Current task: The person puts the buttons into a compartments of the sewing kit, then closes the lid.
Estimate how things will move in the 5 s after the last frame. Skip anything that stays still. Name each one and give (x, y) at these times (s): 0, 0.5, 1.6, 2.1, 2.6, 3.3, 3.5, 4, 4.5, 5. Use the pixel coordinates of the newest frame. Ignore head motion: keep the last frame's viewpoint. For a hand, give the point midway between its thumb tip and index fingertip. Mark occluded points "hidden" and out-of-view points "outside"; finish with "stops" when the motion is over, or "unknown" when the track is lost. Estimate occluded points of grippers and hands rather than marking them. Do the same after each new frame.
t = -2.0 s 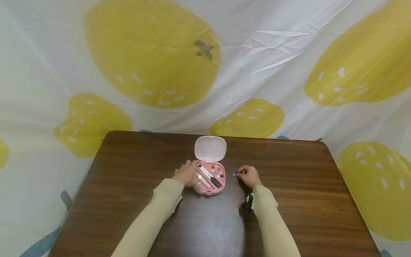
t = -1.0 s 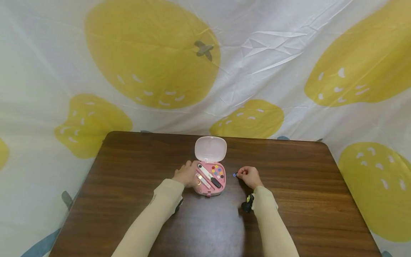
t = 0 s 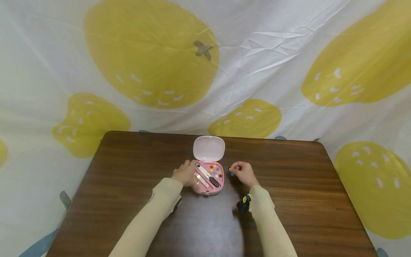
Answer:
dark red button: (230, 169) (222, 167) (211, 166) stops
right hand: (232, 167) (224, 165) (214, 165) (213, 166) (212, 165) (220, 160) (226, 160) (232, 166) (235, 171) (233, 172)

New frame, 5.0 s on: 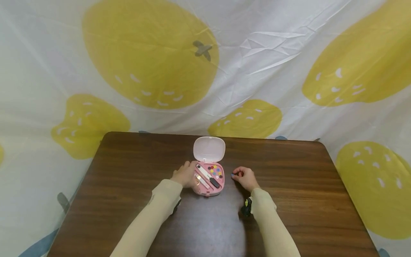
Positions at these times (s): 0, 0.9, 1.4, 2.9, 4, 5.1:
blue button: (232, 175) (233, 176) (233, 175) (215, 165) hidden (212, 167)
right hand: (234, 173) (234, 172) (234, 173) (217, 164) (210, 165) (216, 157)

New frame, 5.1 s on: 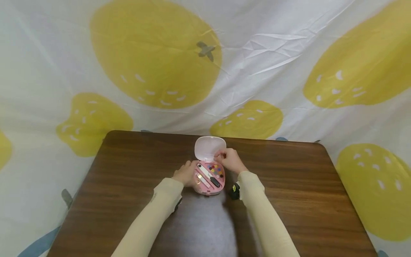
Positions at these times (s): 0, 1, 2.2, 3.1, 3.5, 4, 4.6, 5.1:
pink sewing kit with hinged lid: (210, 167) (210, 167) (210, 168) (209, 175) stops
right hand: (217, 157) (230, 140) (224, 148) (224, 162) (223, 170) (223, 174) stops

